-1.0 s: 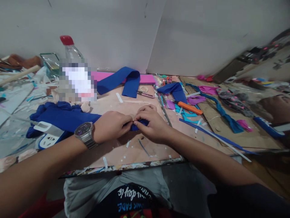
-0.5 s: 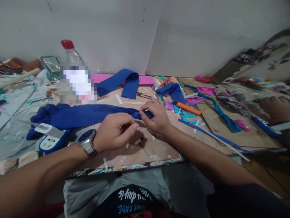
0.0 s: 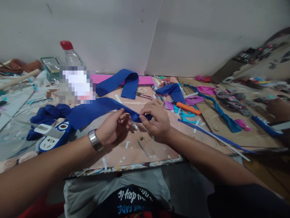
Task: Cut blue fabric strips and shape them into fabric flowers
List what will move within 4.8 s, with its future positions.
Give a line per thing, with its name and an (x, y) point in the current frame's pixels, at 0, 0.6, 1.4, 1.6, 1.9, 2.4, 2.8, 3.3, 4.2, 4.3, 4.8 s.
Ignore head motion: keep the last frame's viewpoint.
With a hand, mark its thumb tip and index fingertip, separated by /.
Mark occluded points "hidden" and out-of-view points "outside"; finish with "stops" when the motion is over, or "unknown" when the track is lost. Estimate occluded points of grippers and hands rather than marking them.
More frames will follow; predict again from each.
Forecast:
long blue fabric strip: (102, 108) (109, 105) (110, 108) (112, 109) (114, 108) (117, 106) (123, 106) (120, 104) (124, 103) (123, 106) (124, 108)
left hand: (127, 107)/(128, 115) (128, 110)/(128, 114) (135, 121)/(134, 122) (136, 120)/(134, 122) (137, 118)/(131, 123) (134, 113)/(131, 119) (131, 112)/(129, 112) (132, 117)/(130, 114) (132, 116)/(130, 114) (131, 116)/(128, 113) (128, 112)/(127, 110)
right hand: (140, 115)/(141, 117) (139, 113)/(140, 115) (137, 116)/(137, 117) (136, 115)/(136, 116) (135, 116)/(134, 116) (135, 116)/(134, 114) (135, 123)/(132, 111) (134, 125)/(129, 111) (136, 121)/(133, 106) (135, 124)/(132, 108) (139, 124)/(132, 106)

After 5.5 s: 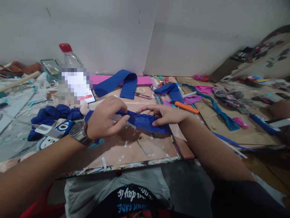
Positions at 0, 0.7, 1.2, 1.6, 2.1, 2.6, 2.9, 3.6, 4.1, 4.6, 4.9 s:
long blue fabric strip: (134, 119) (126, 134) (126, 130) (125, 128) (126, 128) (127, 131) (127, 130) (127, 130) (126, 130) (130, 127) (130, 127)
left hand: (128, 119)/(128, 116) (127, 137)/(129, 133) (121, 128)/(126, 127) (115, 126)/(118, 129) (122, 130)/(126, 126) (130, 125)/(126, 130) (131, 124)/(126, 129) (132, 124)/(127, 130) (131, 122)/(128, 129) (129, 123)/(127, 126) (128, 124)/(127, 127)
right hand: (152, 127)/(137, 113) (155, 131)/(141, 129) (143, 127)/(137, 124) (139, 125)/(136, 126) (136, 126)/(133, 126) (132, 127)/(130, 124) (132, 125)/(131, 124) (132, 123)/(131, 123) (132, 123)/(130, 123) (133, 122)/(132, 122) (134, 122)/(133, 123)

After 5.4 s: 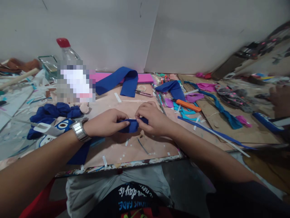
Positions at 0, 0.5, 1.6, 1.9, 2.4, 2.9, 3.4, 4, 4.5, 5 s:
long blue fabric strip: (130, 127) (127, 130) (127, 129) (131, 128) (131, 124) (126, 114) (119, 113) (116, 110) (123, 126) (129, 129)
left hand: (130, 123)/(127, 130) (133, 125)/(130, 133) (133, 122)/(129, 129) (130, 122)/(128, 127) (131, 120)/(128, 123) (115, 117)/(121, 115) (101, 113)/(108, 113) (86, 104)/(90, 107) (113, 117)/(115, 114) (130, 124)/(127, 131)
right hand: (137, 120)/(137, 121) (133, 122)/(132, 122) (133, 122)/(131, 123) (133, 121)/(132, 121) (134, 119)/(134, 120) (143, 111)/(143, 112) (148, 108)/(148, 109) (149, 109)/(149, 110) (137, 117)/(137, 118) (135, 122)/(136, 124)

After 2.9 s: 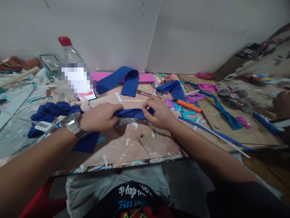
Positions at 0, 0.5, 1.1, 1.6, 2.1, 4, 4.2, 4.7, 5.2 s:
long blue fabric strip: (127, 114) (120, 112) (117, 109) (123, 125) (130, 129) (96, 136) (105, 138) (106, 141) (108, 140)
left hand: (116, 117)/(122, 115) (102, 112)/(108, 112) (87, 103)/(91, 106) (113, 116)/(116, 114) (131, 124)/(127, 131) (83, 134)/(87, 133) (103, 142)/(104, 134) (127, 127)/(120, 132) (125, 129)/(120, 132)
right hand: (144, 111)/(144, 112) (149, 108)/(148, 108) (150, 108)/(150, 110) (138, 117)/(138, 118) (136, 122)/(136, 124) (139, 120)/(140, 123) (127, 125)/(127, 127) (128, 126)/(128, 126) (129, 124)/(129, 125)

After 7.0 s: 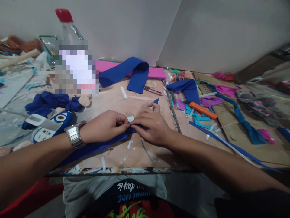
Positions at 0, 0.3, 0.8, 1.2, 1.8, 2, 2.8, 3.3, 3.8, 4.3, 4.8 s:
long blue fabric strip: (116, 140) (125, 134) (134, 123) (133, 128) (136, 129) (135, 129) (134, 130) (131, 130) (122, 138) (120, 137) (129, 130)
left hand: (130, 126)/(126, 132) (130, 124)/(126, 130) (134, 117)/(129, 120) (133, 120)/(130, 124) (130, 125)/(128, 129) (129, 126)/(128, 129) (131, 127)/(129, 130) (130, 128)/(124, 135) (133, 130)/(128, 138) (131, 129)/(130, 139) (130, 126)/(127, 133)
right hand: (133, 125)/(131, 126) (133, 123)/(132, 124) (138, 117)/(137, 118) (137, 121)/(137, 121) (136, 124)/(136, 125) (136, 125)/(135, 125) (136, 124)/(136, 125) (137, 124)/(137, 125) (134, 126)/(133, 127) stops

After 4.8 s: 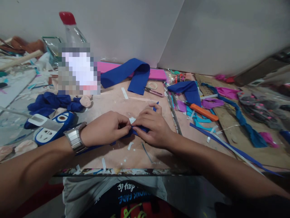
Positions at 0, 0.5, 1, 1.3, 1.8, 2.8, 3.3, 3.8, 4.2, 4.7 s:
long blue fabric strip: (130, 131) (134, 132) (132, 131) (133, 132) (134, 132) (125, 135) (120, 139) (120, 138) (137, 127) (133, 129)
left hand: (130, 128)/(127, 135) (132, 127)/(128, 132) (131, 130)/(130, 132) (133, 130)/(130, 134) (131, 129)/(130, 133) (128, 135)/(131, 140) (136, 129)/(130, 140) (135, 128)/(129, 136) (130, 125)/(126, 130) (130, 126)/(128, 130)

